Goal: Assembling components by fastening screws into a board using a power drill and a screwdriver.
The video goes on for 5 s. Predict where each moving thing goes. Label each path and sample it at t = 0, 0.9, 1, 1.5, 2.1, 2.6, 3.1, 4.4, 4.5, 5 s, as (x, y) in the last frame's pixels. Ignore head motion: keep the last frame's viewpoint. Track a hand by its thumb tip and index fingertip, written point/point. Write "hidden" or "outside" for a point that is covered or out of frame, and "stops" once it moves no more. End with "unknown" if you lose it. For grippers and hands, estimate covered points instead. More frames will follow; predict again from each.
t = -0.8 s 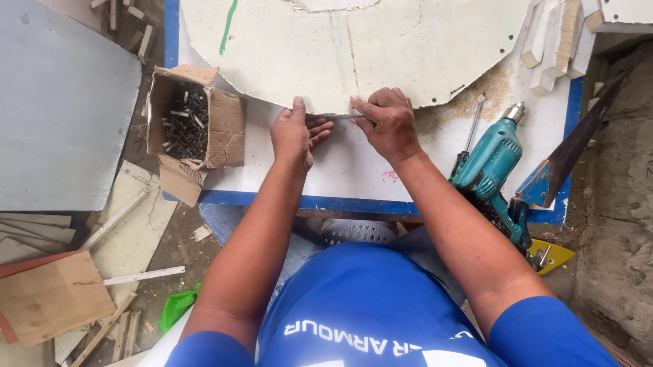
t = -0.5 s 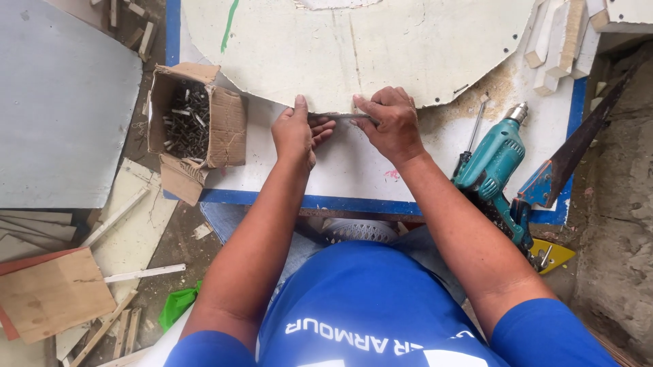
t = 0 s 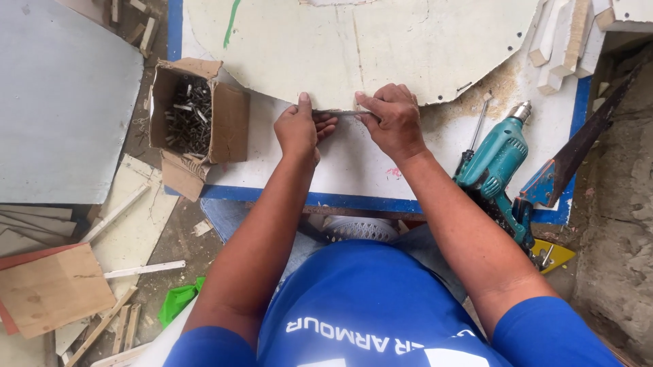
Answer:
teal power drill: (494, 165) (494, 165) (494, 165) (494, 165) (494, 165) (494, 165) (494, 165) (578, 145) (621, 129) (472, 111)
left hand: (301, 94)/(314, 105) (308, 96)/(317, 108) (308, 96)/(317, 108) (307, 95)/(317, 106) (308, 97)/(316, 107) (309, 98)/(318, 109) (293, 111)/(301, 114) (348, 100)/(350, 105) (350, 100)/(350, 104) (339, 103)/(354, 98)
right hand: (358, 114)/(357, 98) (360, 113)/(358, 98) (360, 113)/(358, 98) (355, 113)/(360, 94) (363, 113)/(359, 96) (361, 112)/(356, 98) (361, 111)/(357, 97) (551, 181)/(585, 154) (588, 178)/(597, 160) (497, 155)/(520, 83)

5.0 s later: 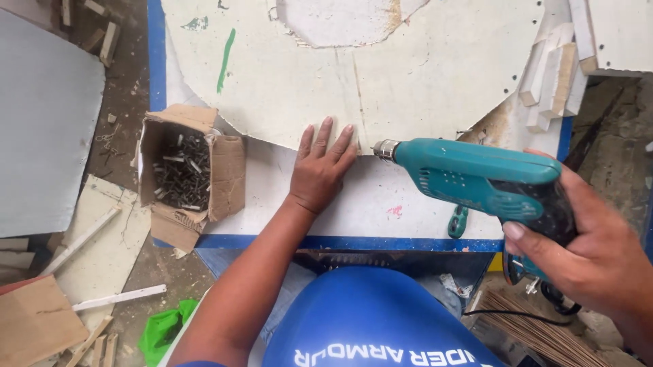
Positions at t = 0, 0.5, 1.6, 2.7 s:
teal power drill: (482, 179) (464, 172) (423, 144) (584, 155)
left hand: (341, 151)/(356, 147) (356, 150)/(352, 158) (355, 148)/(353, 152) (341, 151)/(349, 155)
right hand: (511, 232)/(529, 160) (492, 211)/(500, 150) (443, 179)/(422, 98) (592, 213)/(597, 217)

